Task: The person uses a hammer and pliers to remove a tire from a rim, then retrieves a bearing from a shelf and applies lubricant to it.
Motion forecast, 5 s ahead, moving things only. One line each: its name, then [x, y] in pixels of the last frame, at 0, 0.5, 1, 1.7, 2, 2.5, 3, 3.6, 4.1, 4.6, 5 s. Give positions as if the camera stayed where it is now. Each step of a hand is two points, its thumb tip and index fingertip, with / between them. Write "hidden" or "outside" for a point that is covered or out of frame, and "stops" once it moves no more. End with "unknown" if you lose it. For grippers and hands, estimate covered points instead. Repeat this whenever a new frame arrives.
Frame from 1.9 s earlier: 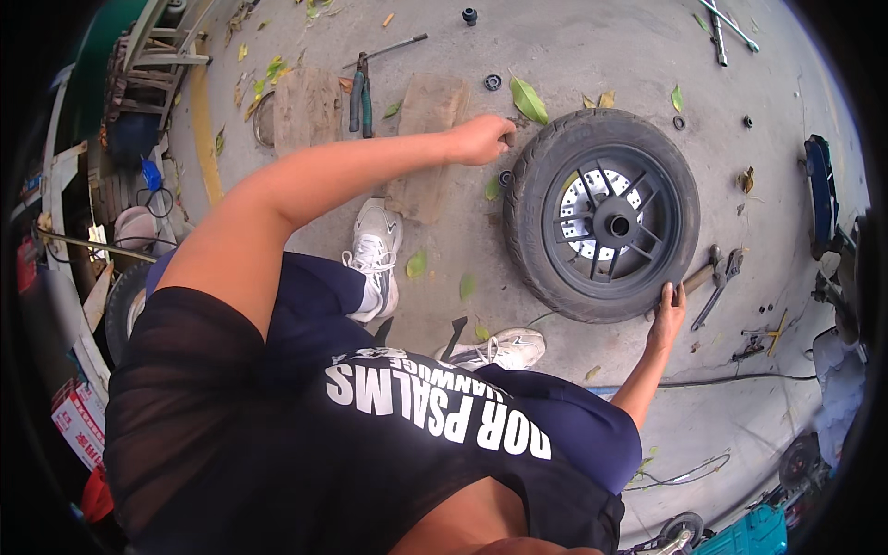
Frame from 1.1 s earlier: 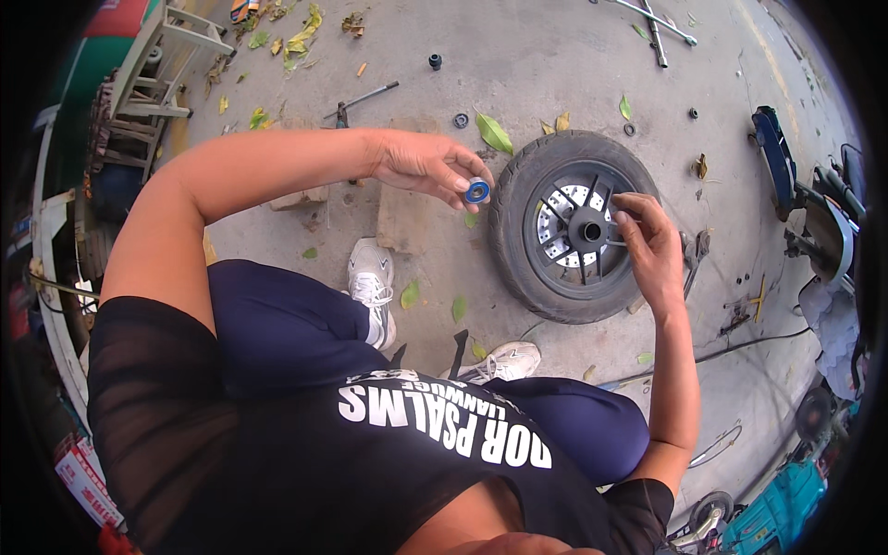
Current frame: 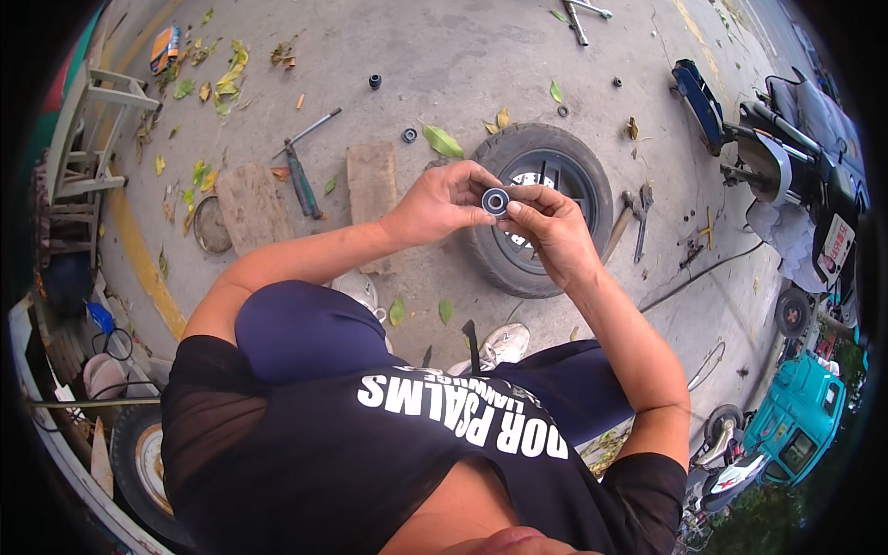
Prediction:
small ball bearing with blue seal: [495, 201] [497, 204] [495, 211] [494, 215] [494, 214] [494, 214] [490, 214] [482, 215] [431, 230] [459, 166] [456, 185]
left hand: [492, 220]/[499, 187] [496, 223]/[491, 193] [501, 229]/[483, 200] [496, 232]/[485, 201] [495, 233]/[486, 200] [495, 234]/[485, 203] [493, 233]/[482, 203] [485, 233]/[475, 206] [430, 240]/[427, 219] [464, 184]/[462, 154] [458, 202]/[455, 169]
right hand: [513, 203]/[504, 195] [513, 201]/[500, 194] [509, 203]/[493, 199] [507, 205]/[494, 201] [506, 205]/[493, 201] [506, 205]/[492, 202] [503, 206]/[489, 203] [495, 206]/[482, 203] [571, 240]/[566, 235] [521, 216]/[509, 204] [469, 183]/[448, 182]

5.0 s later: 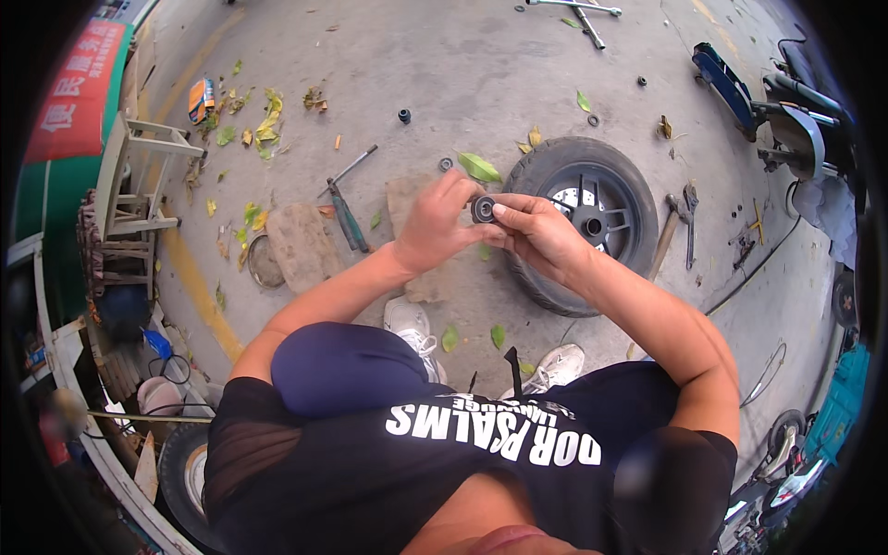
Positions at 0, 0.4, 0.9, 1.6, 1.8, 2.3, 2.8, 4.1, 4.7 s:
small ball bearing with blue seal: [484, 210] [486, 212] [491, 217] [493, 219] [492, 219] [492, 221] [492, 222] [464, 272] [464, 272]
left hand: [491, 226]/[483, 194] [488, 231]/[479, 205] [493, 233]/[486, 207] [496, 235]/[489, 210] [495, 236]/[488, 212] [496, 238]/[486, 215] [497, 239]/[485, 216] [451, 295]/[455, 281] [458, 300]/[460, 291]
right hand: [497, 206]/[479, 207] [500, 203]/[483, 209] [506, 207]/[490, 212] [508, 210]/[493, 212] [507, 211]/[492, 212] [507, 212]/[492, 216] [507, 213]/[491, 219] [597, 321]/[604, 297] [597, 326]/[605, 301]

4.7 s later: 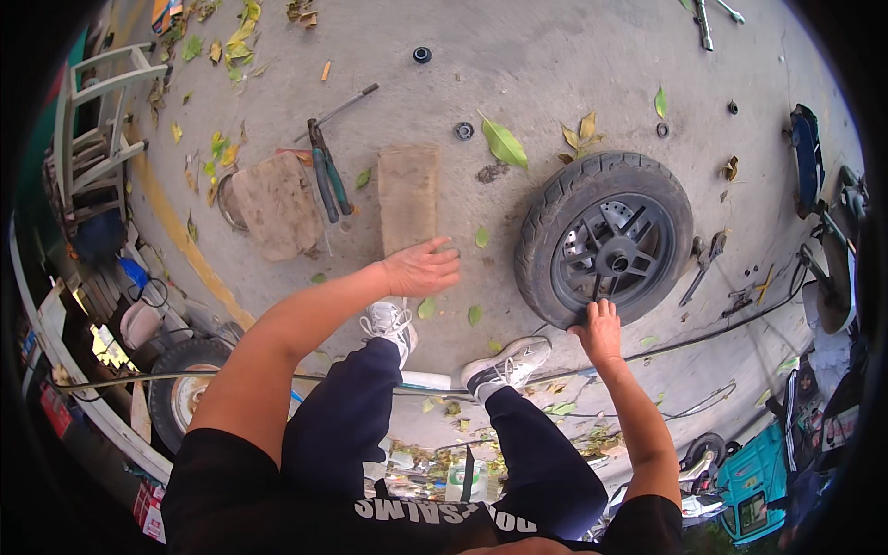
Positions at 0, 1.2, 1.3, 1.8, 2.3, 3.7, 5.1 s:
small ball bearing with blue seal: [454, 259] [454, 259] [456, 259] [473, 347] [507, 410] [72, 169] hidden
left hand: [442, 282]/[446, 275] [440, 495]/[448, 481] [438, 493]/[445, 479] [416, 491]/[437, 489] [345, 498]/[354, 495] [154, 460]/[159, 452] [110, 406]/[113, 410]
right hand: [572, 332]/[589, 314] [471, 271]/[475, 244] [467, 256]/[469, 235] [480, 326]/[496, 310] [525, 370]/[560, 332] [83, 157]/[80, 147] [50, 378]/[54, 384]

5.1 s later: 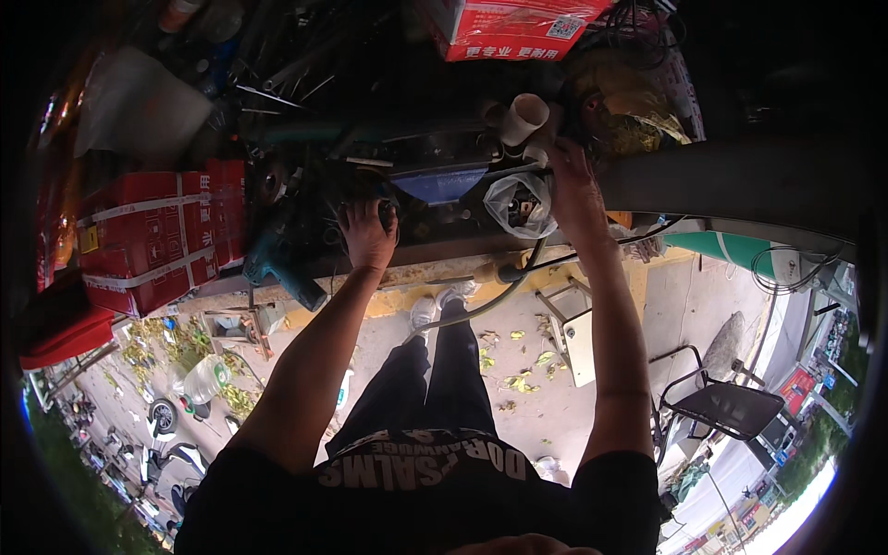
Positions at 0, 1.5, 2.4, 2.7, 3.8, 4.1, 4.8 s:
translucent plastic tube of bearings: [541, 139] [523, 215] [561, 168] [565, 101] [498, 234] [476, 261] [440, 293]
left hand: [391, 210]/[379, 199] [372, 201]/[358, 190] [378, 213]/[364, 201] [384, 214]/[369, 202] [434, 220]/[432, 203] [460, 251]/[463, 228] [453, 309]/[452, 278]
right hand: [556, 178]/[545, 144] [502, 229]/[532, 205] [542, 170]/[566, 154] [548, 104]/[569, 89] [503, 249]/[533, 231] [505, 283]/[508, 264] [477, 270]/[452, 261]

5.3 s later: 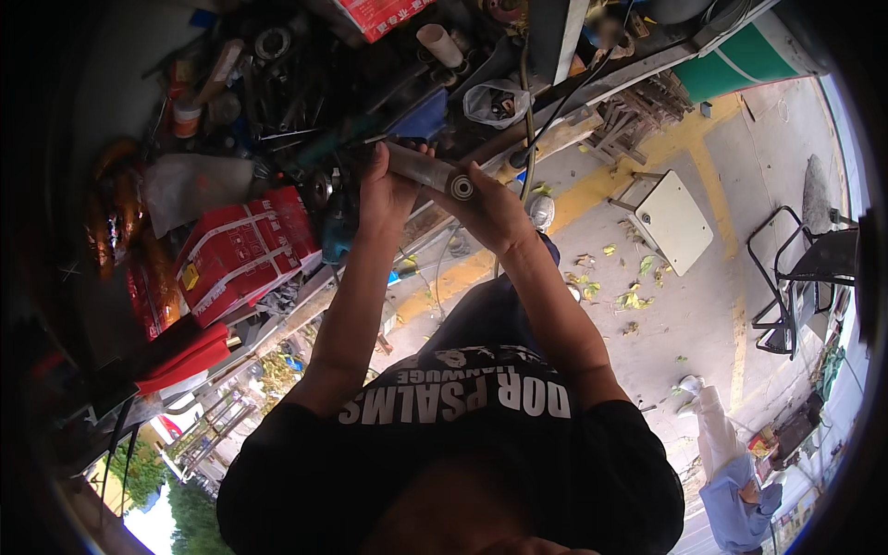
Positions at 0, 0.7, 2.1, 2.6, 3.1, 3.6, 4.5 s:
translucent plastic tube of bearings: [423, 169] [421, 170] [437, 189] [421, 180] [440, 185] [441, 186] [455, 201]
left hand: [376, 145]/[398, 138] [395, 152]/[412, 147] [401, 169]/[428, 168] [397, 163]/[408, 157] [397, 170]/[422, 163] [403, 169]/[427, 161] [431, 188]/[446, 179]
right hand: [474, 164]/[446, 165] [469, 176]/[453, 177] [449, 221]/[446, 212] [469, 203]/[462, 208] [489, 181]/[468, 173] [476, 195]/[476, 180] [462, 210]/[472, 195]

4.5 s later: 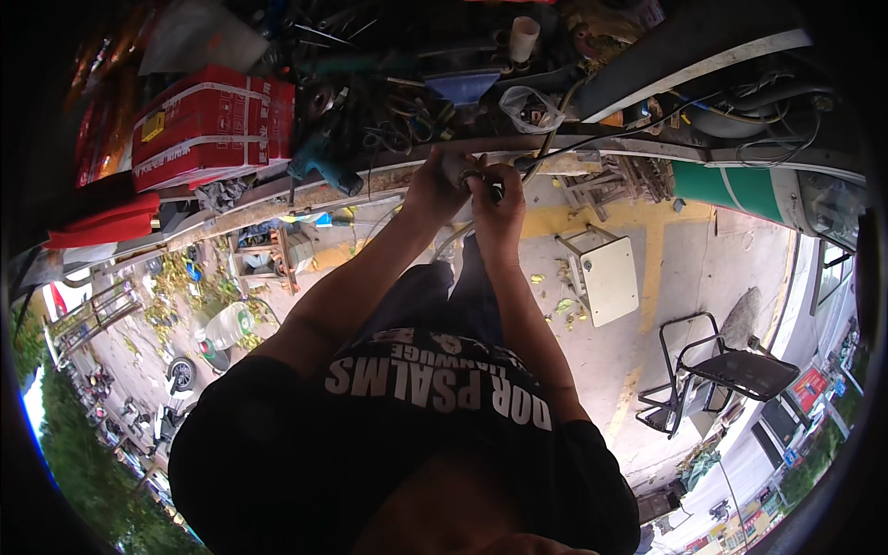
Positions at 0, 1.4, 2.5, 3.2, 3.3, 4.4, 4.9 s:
translucent plastic tube of bearings: [458, 169] [476, 192] [574, 71] [568, 78] [568, 78] hidden hidden
left hand: [436, 148]/[458, 147] [475, 185]/[486, 185] [426, 118]/[409, 105] [420, 128]/[411, 115] stops
right hand: [471, 180]/[485, 171] [475, 213]/[490, 182] [594, 82]/[587, 77] [559, 32]/[559, 21] [562, 40]/[561, 32] [559, 54]/[553, 45] [554, 62]/[550, 40]

